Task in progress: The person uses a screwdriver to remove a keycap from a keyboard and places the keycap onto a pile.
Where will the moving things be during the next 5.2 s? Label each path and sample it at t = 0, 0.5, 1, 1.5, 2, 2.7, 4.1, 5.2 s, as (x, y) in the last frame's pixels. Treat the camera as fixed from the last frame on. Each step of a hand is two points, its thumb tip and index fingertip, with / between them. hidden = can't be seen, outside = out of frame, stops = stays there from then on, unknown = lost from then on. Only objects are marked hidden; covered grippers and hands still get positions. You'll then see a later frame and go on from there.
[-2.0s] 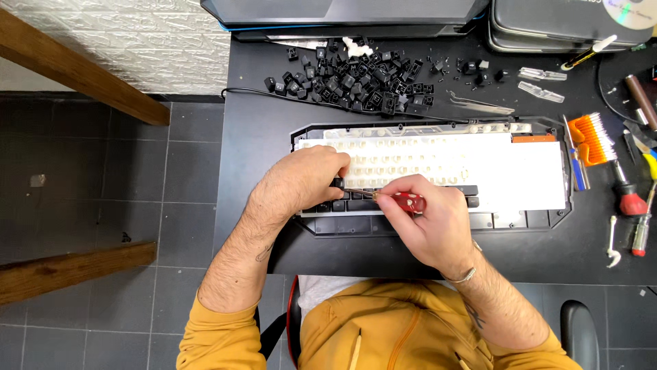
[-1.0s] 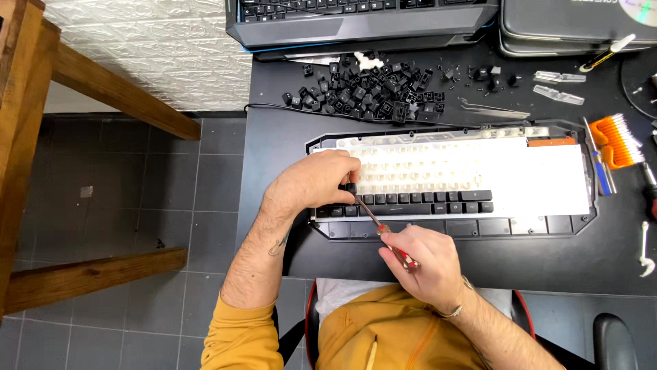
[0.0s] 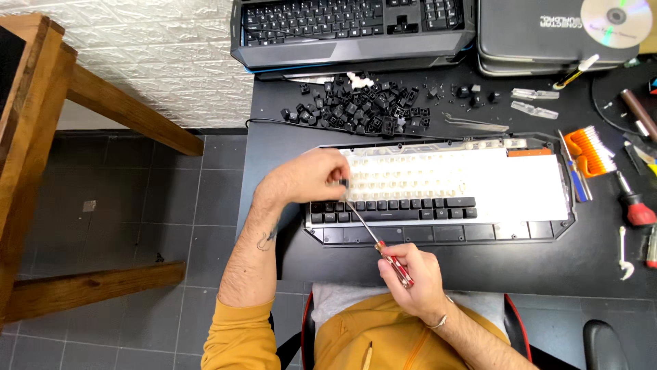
red-handled screwdriver: (380, 245) (377, 243) (377, 244) (383, 243) (379, 221) (368, 197) (333, 241) (346, 251)
small black keycap: (344, 183) (298, 111) (318, 108) hidden hidden hidden hidden hidden
left hand: (339, 189)/(341, 184) (302, 116)/(296, 105) (311, 119)/(317, 106) (333, 200)/(326, 196) (337, 210)/(326, 201) (335, 207)/(330, 197) (330, 197)/(333, 195) (325, 196)/(332, 194)
right hand: (382, 262)/(385, 255) (380, 264)/(382, 254) (380, 265)/(382, 255) (385, 262)/(387, 255) (378, 225)/(376, 219) (358, 194)/(359, 193) (315, 259)/(318, 247) (334, 290)/(340, 260)

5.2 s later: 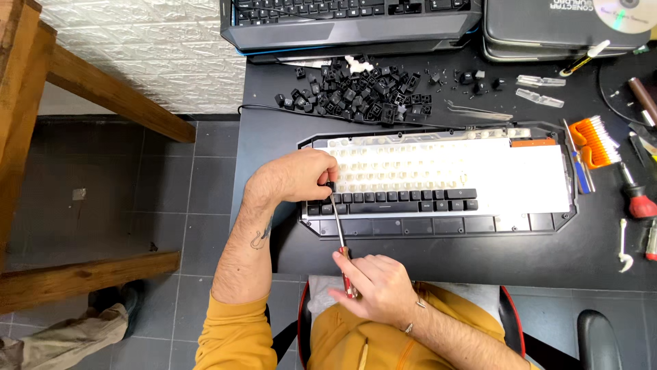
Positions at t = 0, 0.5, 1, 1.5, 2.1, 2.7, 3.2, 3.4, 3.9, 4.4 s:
red-handled screwdriver: (343, 248) (342, 247) (344, 250) (343, 250) (344, 250) (360, 228) (349, 207) (348, 197) (330, 237) (335, 247)
small black keycap: (330, 186) (332, 183) (298, 106) (294, 107) hidden hidden hidden hidden hidden hidden
left hand: (321, 189)/(329, 187) (326, 188)/(329, 184) (303, 112)/(300, 106) (299, 109)/(295, 107) (313, 116)/(315, 119) (312, 202)/(312, 185) (313, 202)/(316, 186) (314, 202)/(318, 186) (314, 199)/(317, 185) (312, 197)/(315, 187)
right hand: (331, 287)/(336, 257) (332, 281)/(332, 261) (337, 282)/(337, 267) (336, 284)/(336, 269) (338, 284)/(338, 268) (364, 245)/(360, 232) (341, 207)/(339, 199) (336, 202)/(335, 193) (329, 258)/(322, 245) (330, 267)/(334, 257)

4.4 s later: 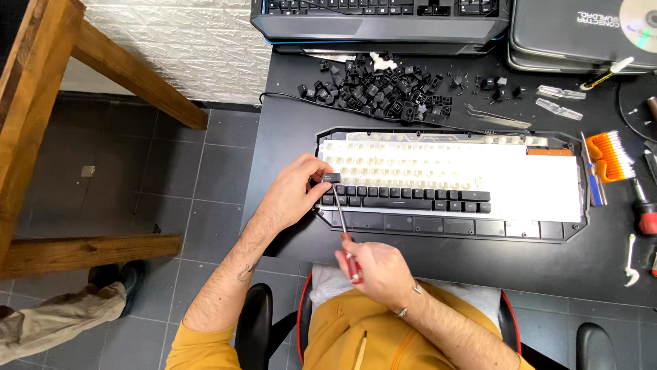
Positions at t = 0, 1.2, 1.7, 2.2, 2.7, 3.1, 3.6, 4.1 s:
red-handled screwdriver: (346, 235) (469, 240) (489, 246) (541, 247) (556, 230) (536, 203) (521, 221) (508, 227)
left hand: (327, 185)/(331, 176) (393, 85)/(381, 115) (454, 221)/(454, 188) (446, 219)/(459, 187) (452, 230)/(486, 204) (455, 224)/(482, 205) (455, 217)/(481, 206) (472, 209)/(481, 196)
right hand: (339, 255)/(345, 245) (456, 255)/(458, 251) (477, 261)/(471, 253) (549, 263)/(553, 258) (576, 230)/(566, 226) (539, 194)/(533, 197) (515, 224)/(516, 215) (503, 233)/(505, 226)

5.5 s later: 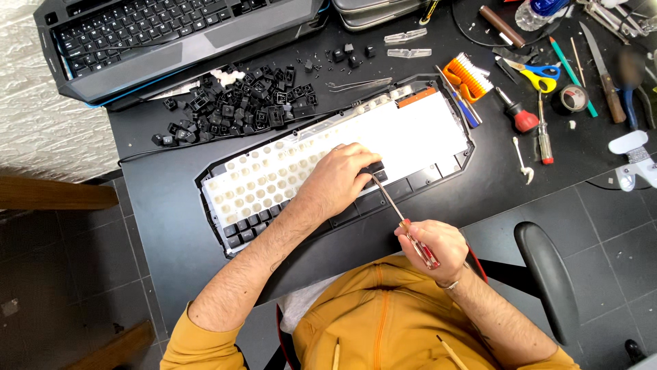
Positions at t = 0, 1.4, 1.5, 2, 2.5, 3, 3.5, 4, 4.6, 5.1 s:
red-handled screwdriver: (403, 221) (426, 204) (426, 206) (424, 202) (414, 203) (442, 188) (390, 176) (377, 167) (381, 193) (388, 209)
long black keycap: (374, 166) (256, 107) stops
left hand: (369, 178)/(380, 159) (397, 225)/(399, 206) (411, 256)/(397, 238) (334, 368)/outside (409, 346)/outside (354, 187)/(339, 174) (351, 190)/(340, 175) (349, 186)/(338, 177) (351, 189)/(341, 173) (352, 189)/(341, 172)
right hand: (399, 236)/(407, 230) (408, 222)/(409, 225) (411, 220)/(413, 223) (410, 219)/(413, 221) (416, 216)/(427, 207) (454, 189)/(480, 182) (406, 178)/(420, 165) (367, 166)/(382, 150) (383, 196)/(398, 187) (395, 221)/(408, 216)

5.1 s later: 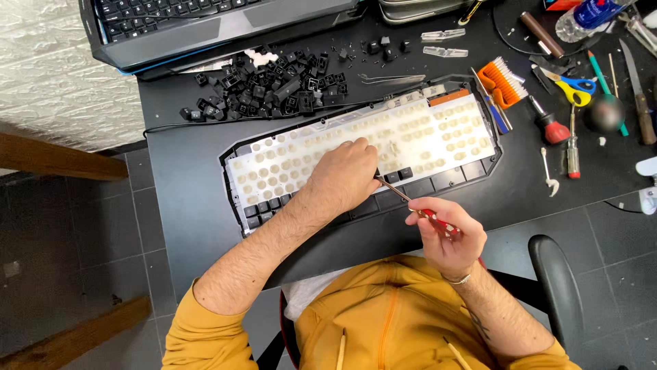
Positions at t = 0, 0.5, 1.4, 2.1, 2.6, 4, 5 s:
red-handled screwdriver: (414, 205) (419, 217) (409, 219) (425, 209) (445, 195) (415, 178) (402, 200)
small black keycap: (376, 173) (376, 170) (362, 154) hidden hidden hidden hidden
left hand: (375, 182)/(365, 165) (373, 179)/(363, 166) (360, 154)/(352, 156) (225, 78)/(235, 73) (311, 104)/(314, 116) (372, 191)/(348, 171) (370, 191)/(365, 173)
right hand: (420, 217)/(434, 213) (419, 231)/(430, 231) (413, 239)/(420, 232) (432, 217)/(440, 223) (448, 209)/(452, 201) (425, 178)/(428, 175) (399, 204)/(405, 202)

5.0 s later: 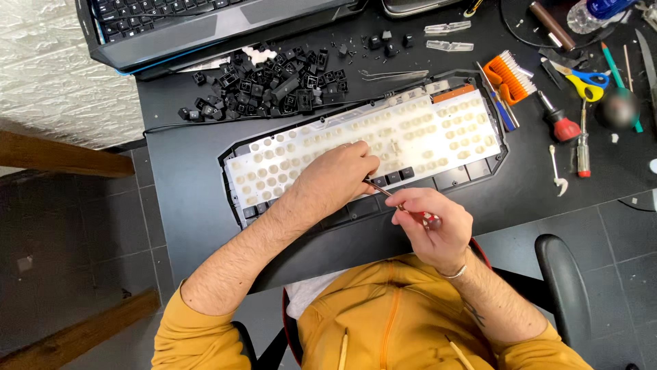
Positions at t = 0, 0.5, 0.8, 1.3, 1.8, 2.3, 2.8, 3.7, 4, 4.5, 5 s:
red-handled screwdriver: (400, 205) (398, 225) (394, 229) (403, 227) (409, 225) (425, 219) (414, 205) (397, 194) (394, 215) (390, 229) (396, 233)
small black keycap: (366, 180) (365, 178) (363, 174) (290, 107) hidden hidden hidden hidden hidden hidden hidden
small black keycap: (351, 178) (351, 178) (351, 178) (351, 178) (351, 178) (351, 178) (351, 178) hidden hidden hidden (292, 104)
left hand: (370, 193)/(365, 174) (367, 191)/(366, 175) (362, 182)/(365, 174) (293, 117)/(296, 113) (235, 78)/(248, 66) (328, 142)/(334, 137) (360, 189)/(342, 172) (363, 190)/(352, 169) (363, 196)/(354, 174) (353, 188)/(349, 176) (291, 115)/(300, 105)
right hand: (397, 208)/(404, 206) (392, 240)/(401, 241) (392, 250)/(391, 251) (410, 249)/(404, 247) (417, 244)/(412, 241) (438, 237)/(438, 232) (423, 213)/(433, 211) (380, 188)/(390, 189) (387, 221)/(396, 223) (393, 250)/(387, 248) (403, 249)/(394, 255)

